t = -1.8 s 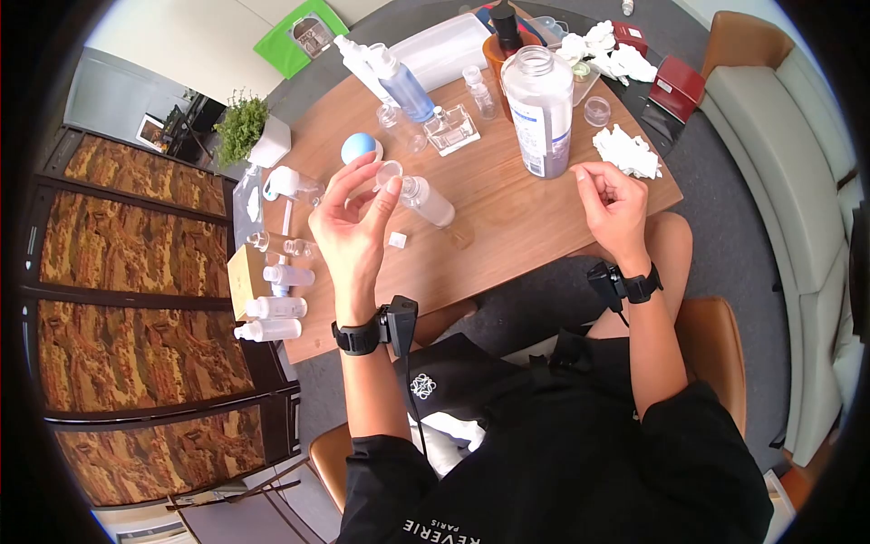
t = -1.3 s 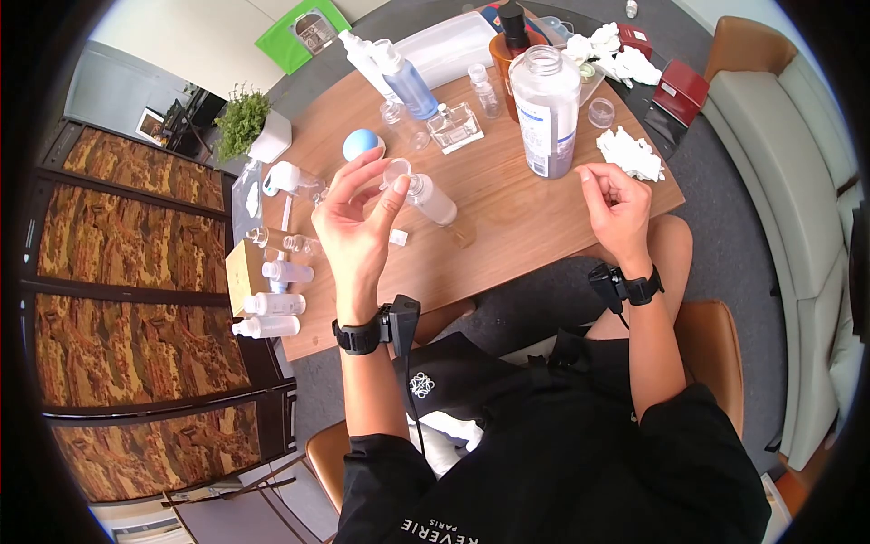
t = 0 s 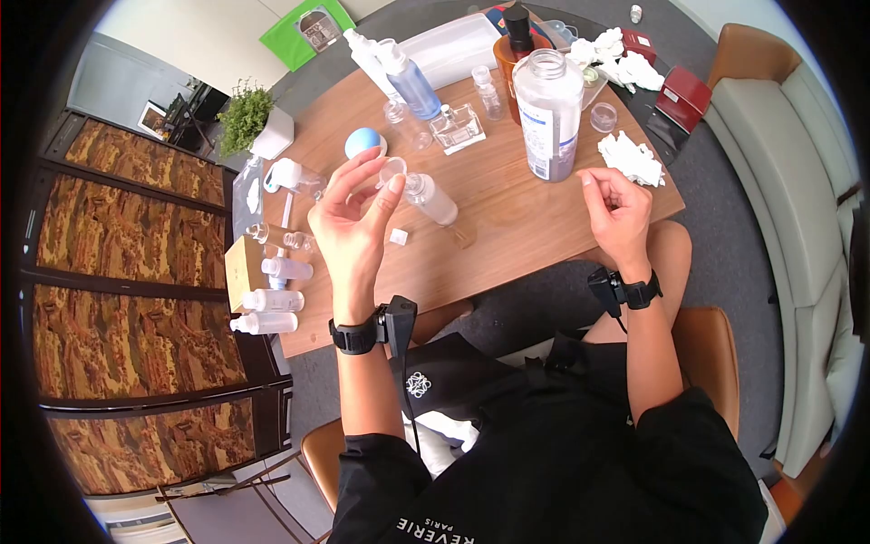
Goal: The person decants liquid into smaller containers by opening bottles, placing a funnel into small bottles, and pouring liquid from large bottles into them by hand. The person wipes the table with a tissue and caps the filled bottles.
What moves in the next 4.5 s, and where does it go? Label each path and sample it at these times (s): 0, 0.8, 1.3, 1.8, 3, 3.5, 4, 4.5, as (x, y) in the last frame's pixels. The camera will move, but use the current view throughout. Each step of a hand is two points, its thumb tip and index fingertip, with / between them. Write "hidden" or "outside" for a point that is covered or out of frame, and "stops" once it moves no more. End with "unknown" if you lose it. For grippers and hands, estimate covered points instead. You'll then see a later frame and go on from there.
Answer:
small clear plastic funnel: (391, 171) (387, 171) (388, 172) (390, 172) (387, 179) (392, 168) (394, 172) (412, 155)
left hand: (400, 181)/(383, 156) (395, 181)/(381, 158) (396, 178)/(380, 159) (395, 181)/(383, 160) (401, 193)/(370, 168) (412, 197)/(380, 171) (408, 204)/(380, 173) (373, 257)/(348, 250)
right hand: (583, 176)/(581, 176) (583, 176)/(579, 175) (584, 176)/(581, 174) (584, 175)/(580, 174) (581, 183)/(577, 176) (410, 195)/(405, 154) (404, 203)/(401, 158) (414, 174)/(421, 130)

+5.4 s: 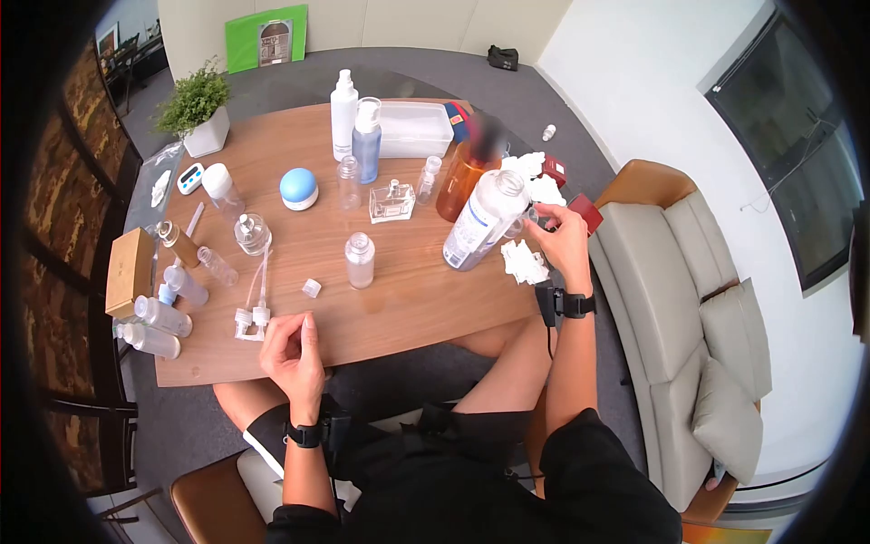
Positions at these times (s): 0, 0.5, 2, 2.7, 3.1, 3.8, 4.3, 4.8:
small frosted open bottle: (360, 260) (360, 260) (360, 260) (360, 260) (360, 260) (360, 260) (354, 257) (310, 253)
ragged crumpled white tissue: (523, 261) (523, 261) (518, 274) (517, 267) (441, 295) (415, 281) (415, 302) (366, 284)
left hand: (308, 318)/(309, 315) (308, 317)/(309, 315) (323, 314)/(322, 314) (324, 314)/(325, 316) (319, 311)/(318, 313) (333, 302)/(319, 289) (368, 263)/(344, 244) (326, 258)/(299, 237)
right hand: (527, 222)/(539, 207) (544, 255)/(553, 239) (527, 291)/(521, 276) (526, 287)/(521, 272) (431, 339)/(441, 301) (413, 329)/(413, 289) (408, 354)/(414, 309) (360, 339)/(359, 287)

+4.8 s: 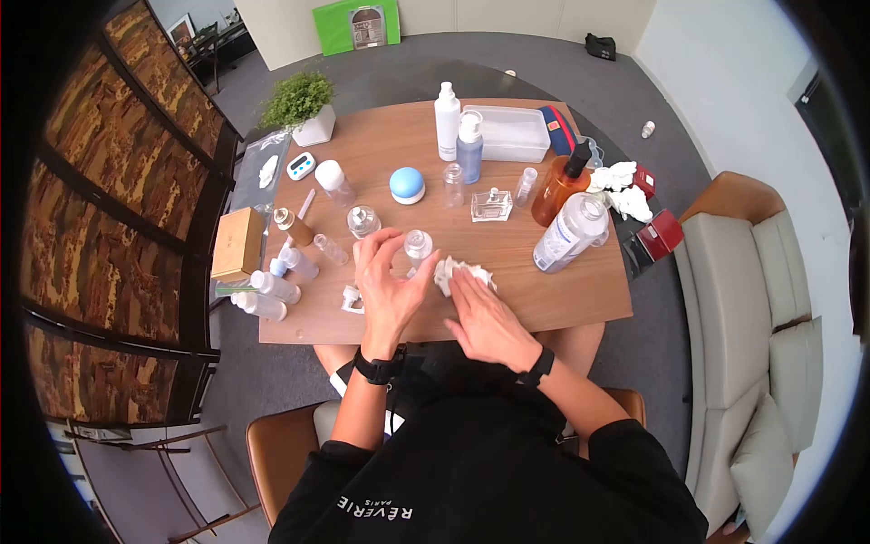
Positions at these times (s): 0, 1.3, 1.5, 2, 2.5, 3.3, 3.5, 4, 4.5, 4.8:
small frosted open bottle: (417, 250) (442, 235) stops
ragged crumpled white tissue: (462, 276) (508, 287) (509, 287) (496, 286) (542, 292) (629, 243) stops
left hand: (430, 256)/(408, 237) (454, 240)/(431, 221) (454, 240)/(430, 221) (439, 249)/(417, 219) (403, 302)/(403, 305) stops
right hand: (451, 323)/(456, 279) (527, 312)/(526, 287) (536, 304)/(535, 285) (516, 302)/(513, 297) (556, 302)/(555, 293) (650, 237)/(651, 227) (653, 205)/(653, 203) (632, 167)/(627, 161) (642, 157)/(635, 153) (648, 157)/(639, 153)

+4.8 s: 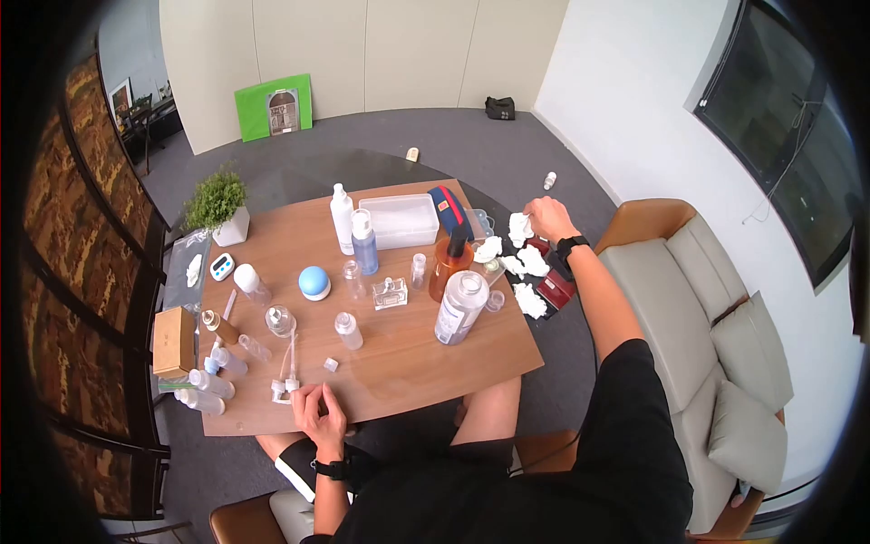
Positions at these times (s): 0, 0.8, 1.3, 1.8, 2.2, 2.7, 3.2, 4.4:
small white tissue wad: (513, 265) (513, 265) (539, 272) (453, 358) (426, 357) (405, 328) (412, 381) (391, 371)
crumpled white tissue: (519, 228) (508, 243) stops
right hand: (535, 216)/(526, 214) (529, 251)/(521, 248) (553, 271)/(548, 264) (451, 389)/(447, 367) (421, 397)/(423, 362) (397, 367)/(403, 333) (409, 426)/(407, 387) (390, 417)/(386, 382)

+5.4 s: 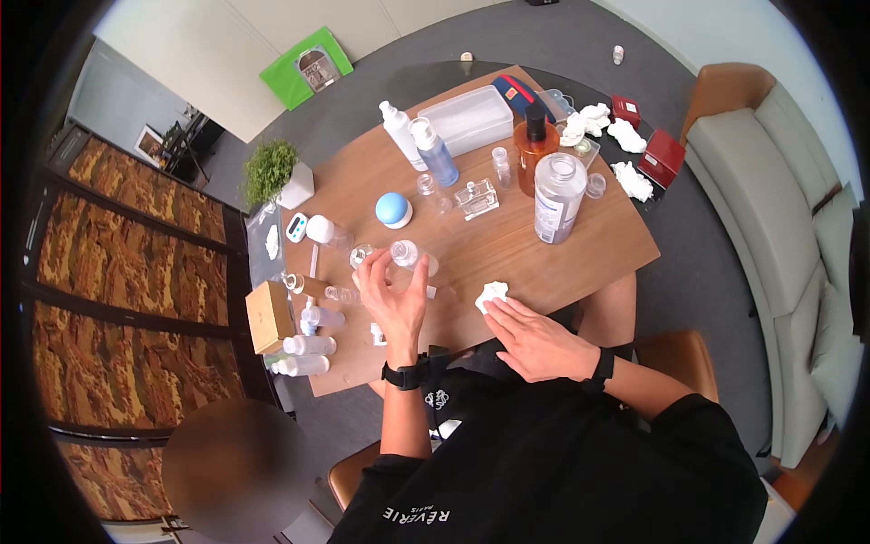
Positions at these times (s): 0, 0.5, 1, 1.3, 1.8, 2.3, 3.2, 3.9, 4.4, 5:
small frosted open bottle: (411, 257) (392, 266) (394, 266) (392, 266) (390, 267) (394, 264) (389, 273) (421, 249) stops
small white tissue wad: (492, 295) (449, 263) (446, 252) (445, 252) (438, 245) (465, 267) (433, 248) (520, 280) (548, 265) (535, 249)
left hand: (425, 259)/(394, 255) (405, 271)/(377, 265) (406, 269)/(376, 264) (406, 270)/(378, 265) (403, 270)/(372, 266) (407, 266)/(379, 262) (402, 275)/(371, 270) (434, 252)/(406, 245) stops
right hand: (501, 355)/(491, 314) (466, 315)/(449, 278) (469, 289)/(457, 254) (478, 276)/(456, 253) (446, 266)/(449, 264) (475, 272)/(479, 272) (440, 251)/(442, 252) (535, 297)/(530, 293) (552, 297)/(546, 273) (526, 303)/(533, 260)

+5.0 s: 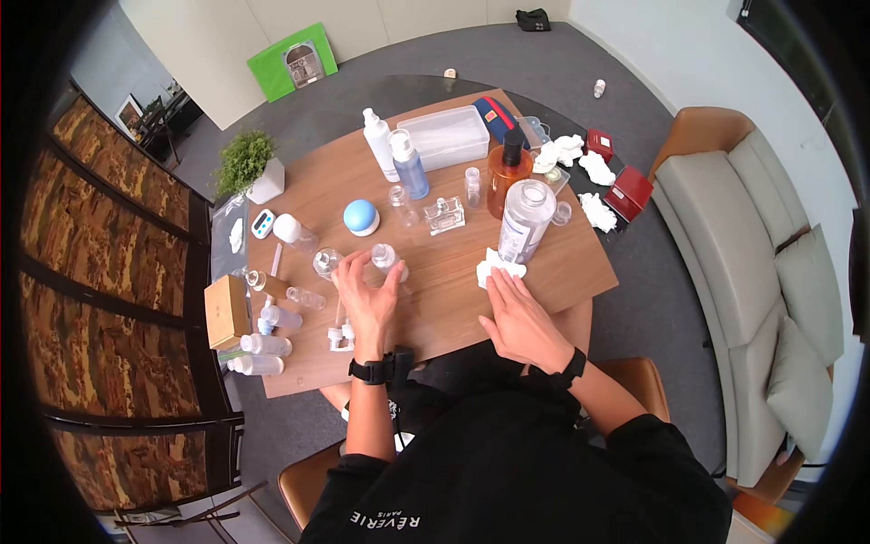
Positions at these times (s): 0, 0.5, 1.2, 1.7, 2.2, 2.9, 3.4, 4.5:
small white tissue wad: (498, 269) (474, 243) (429, 278) (465, 312) (468, 308) (470, 303) (501, 301) (501, 243)
large clear labelled bottle: (525, 222) (525, 222) (525, 222) (525, 222) (525, 222) (525, 222) (523, 213) (427, 279)
left hand: (399, 267)/(371, 255) (368, 299)/(341, 284) (369, 344)/(360, 332) (370, 344)/(362, 331) (370, 344)/(361, 330) (389, 333)/(381, 320) (544, 241)/(504, 182) (450, 296)/(405, 266)
right hand: (484, 320)/(495, 280) (461, 290)/(474, 252) (440, 325)/(429, 290) (475, 358)/(467, 324) (497, 312)/(488, 296) (479, 330)/(463, 312) (495, 334)/(478, 313) (509, 264)/(498, 252)

